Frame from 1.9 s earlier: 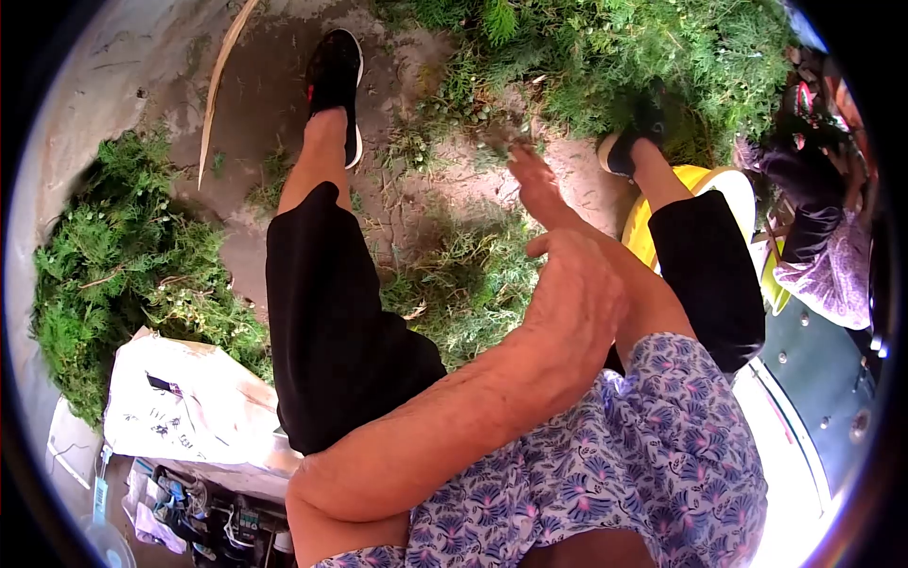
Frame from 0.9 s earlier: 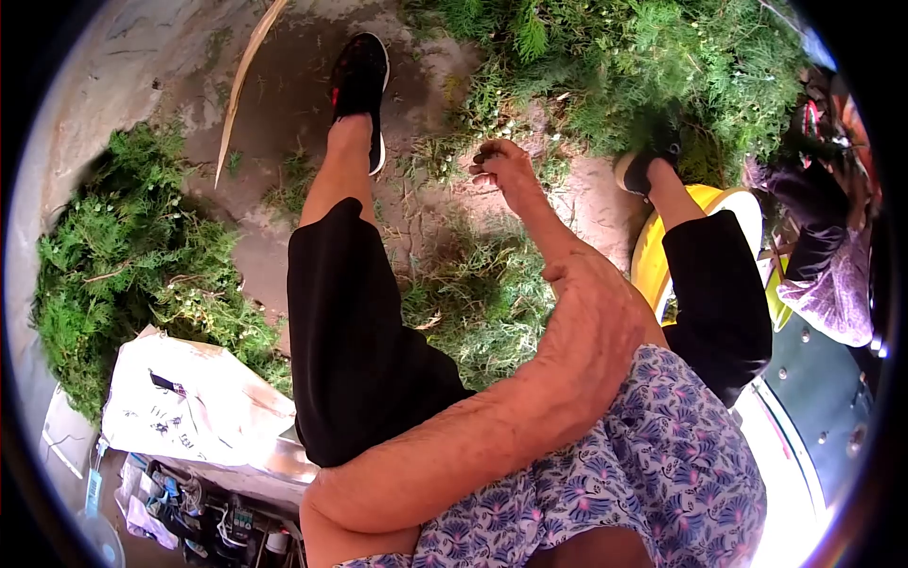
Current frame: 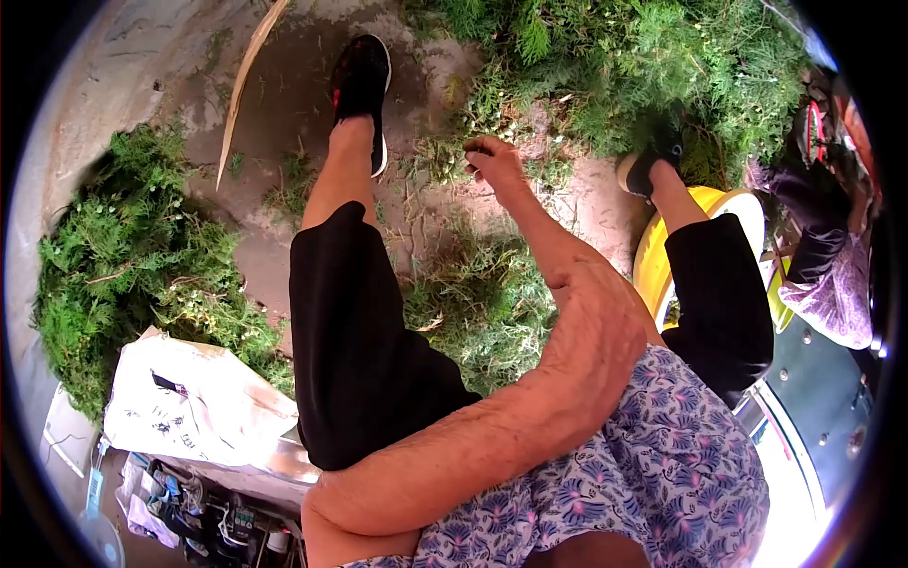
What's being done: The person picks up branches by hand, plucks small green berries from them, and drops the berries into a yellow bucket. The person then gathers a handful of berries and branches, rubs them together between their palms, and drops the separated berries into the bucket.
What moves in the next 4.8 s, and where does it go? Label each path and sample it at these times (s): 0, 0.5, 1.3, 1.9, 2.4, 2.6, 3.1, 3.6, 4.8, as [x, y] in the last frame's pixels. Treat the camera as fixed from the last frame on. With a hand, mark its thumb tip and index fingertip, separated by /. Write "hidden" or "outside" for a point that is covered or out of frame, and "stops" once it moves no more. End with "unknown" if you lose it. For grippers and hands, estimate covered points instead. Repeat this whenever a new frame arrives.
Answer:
right hand: [466, 152]/[464, 147] [446, 164]/[450, 148] [507, 162]/[514, 157] [549, 134]/[556, 134] [548, 139]/[547, 137] [532, 133]/[536, 126] [670, 153]/[669, 140] [659, 163]/[655, 151] [581, 171]/[576, 165]

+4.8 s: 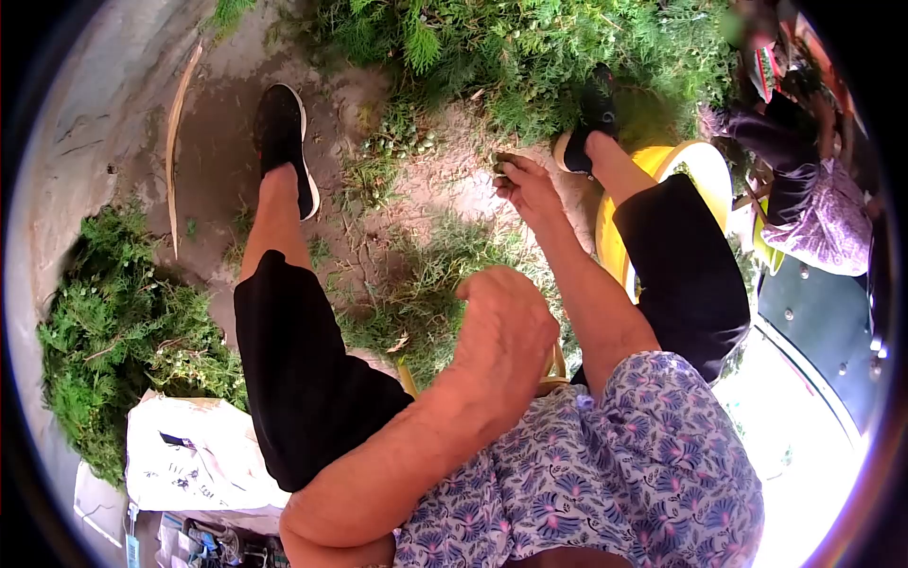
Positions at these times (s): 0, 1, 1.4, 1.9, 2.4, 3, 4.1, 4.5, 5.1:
small handful of green berries: [502, 162] [495, 160] [388, 189] [434, 179] [467, 197] [553, 251] [621, 492] [572, 464] [579, 449]
left hand: [503, 332]/[505, 317] [537, 348]/[529, 353] [504, 335]/[498, 326] [495, 335]/[486, 320] [496, 333]/[490, 313] [540, 309]/[514, 249] [567, 468]/[574, 455] [572, 481]/[560, 442] [579, 461]/[564, 417]
right hand: [505, 165]/[500, 159] [497, 164]/[492, 156] [386, 196]/[380, 185] [425, 181]/[426, 176] [383, 213]/[383, 202] [557, 257]/[546, 241] [644, 484]/[628, 483] [571, 464]/[560, 452] [580, 460]/[575, 451]

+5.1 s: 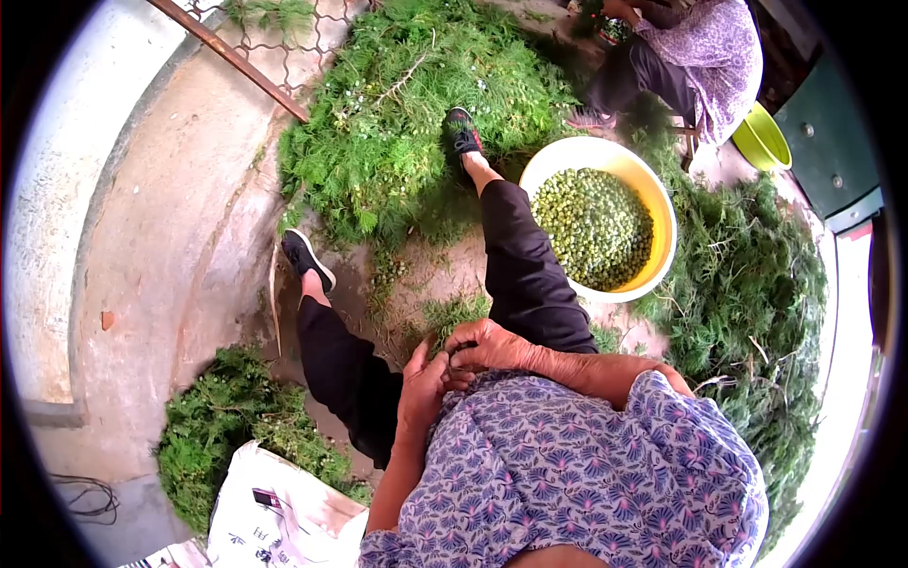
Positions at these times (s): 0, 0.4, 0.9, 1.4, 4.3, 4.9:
small handful of green berries: [457, 355] [458, 356] [476, 309] [568, 230] hidden hidden
left hand: [445, 354]/[437, 335] [451, 347]/[456, 352] [469, 308]/[472, 318] [479, 308]/[482, 317] [198, 451]/[189, 398] [228, 281]/[239, 239]
right hand: [456, 360]/[450, 354] [458, 351]/[454, 343] [476, 306]/[472, 305] [576, 216]/[571, 210] [468, 308]/[464, 307] [464, 311]/[461, 310]

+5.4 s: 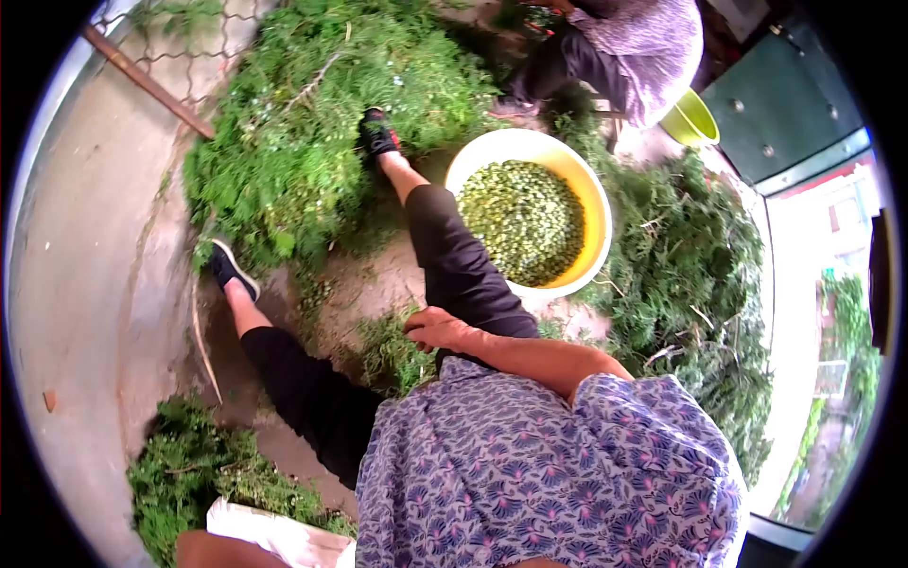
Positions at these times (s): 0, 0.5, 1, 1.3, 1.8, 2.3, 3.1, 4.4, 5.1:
left hand: [183, 464]/[173, 402] [190, 406]/[194, 339] [189, 401]/[196, 326] [144, 512]/[125, 448] unknown

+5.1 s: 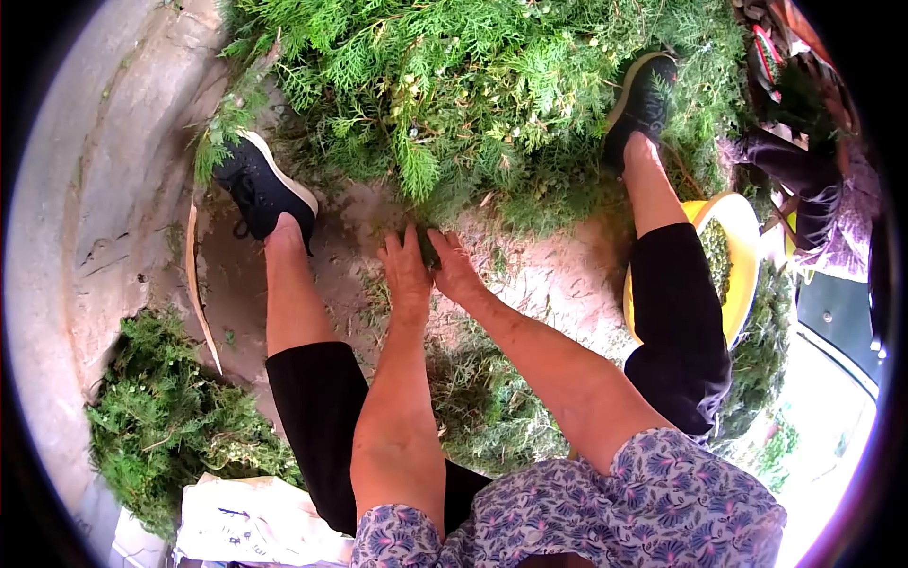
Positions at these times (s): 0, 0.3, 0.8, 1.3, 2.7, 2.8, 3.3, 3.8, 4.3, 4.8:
handful of cypress sprigs and berries: [427, 248] [422, 250] [456, 291] [531, 494] outside outside outside outside outside outside
left hand: [420, 267]/[410, 223] [422, 260]/[405, 229] [441, 267]/[443, 251] [468, 453]/[511, 432] outside/[606, 561] outside/[609, 558] [585, 552]/[609, 532] [583, 540]/[593, 534] [583, 545]/[608, 537] [601, 547]/[623, 526]
right hand: [433, 268]/[428, 229] [430, 265]/[422, 231] [471, 292]/[462, 254] [557, 512]/[516, 532] outside/[647, 538] outside/[642, 539] outside/[623, 565] outside outside [669, 563]/[671, 556]

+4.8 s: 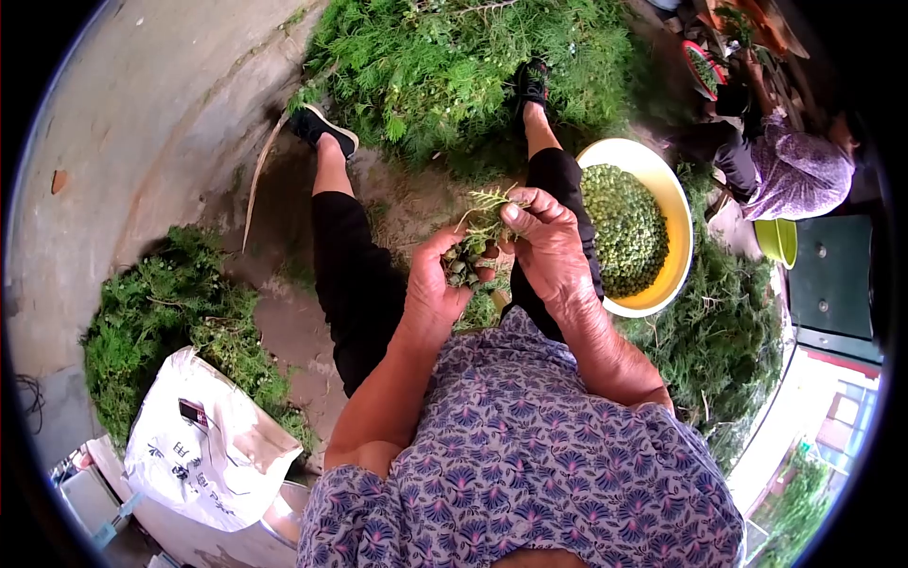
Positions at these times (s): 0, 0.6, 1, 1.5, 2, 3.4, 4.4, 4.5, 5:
handful of cypress sprigs and berries: [471, 253] [470, 265] [458, 267] [470, 271] [489, 265] [477, 259] [405, 216] [393, 206] [355, 160]
left hand: [456, 224]/[478, 221] [463, 231]/[481, 231] [456, 233]/[463, 230] [473, 253]/[476, 250] [495, 235]/[501, 233] [484, 234]/[486, 230] [394, 187]/[417, 187] [379, 176]/[405, 173] [343, 140]/[354, 140]
right hand: [510, 207]/[508, 200] [492, 215]/[493, 207] [527, 202]/[526, 196] [512, 250]/[487, 218] [520, 231]/[508, 218] [492, 227]/[481, 219] [463, 170]/[462, 147] [473, 164]/[469, 155] [472, 302]/[470, 304]

